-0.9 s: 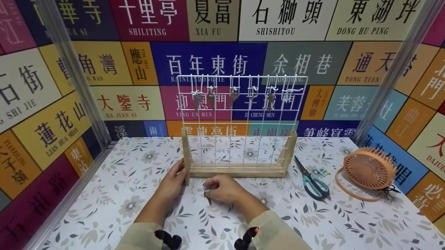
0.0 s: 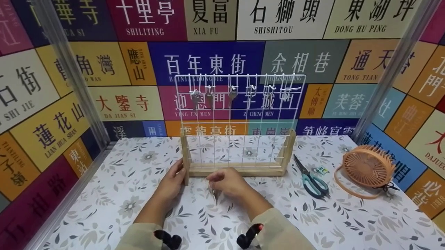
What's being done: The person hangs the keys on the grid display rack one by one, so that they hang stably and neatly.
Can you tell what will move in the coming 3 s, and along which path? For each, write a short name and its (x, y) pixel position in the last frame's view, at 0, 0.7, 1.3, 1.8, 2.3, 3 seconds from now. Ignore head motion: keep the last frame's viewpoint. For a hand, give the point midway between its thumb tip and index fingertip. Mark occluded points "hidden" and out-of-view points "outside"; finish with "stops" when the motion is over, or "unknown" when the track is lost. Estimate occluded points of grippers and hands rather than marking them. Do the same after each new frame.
silver metal key: (215, 195) (255, 151) (288, 118) (301, 100) (299, 100) (285, 99)
right hand: (213, 179) (256, 135) (294, 102) (308, 80) (307, 82) (302, 104)

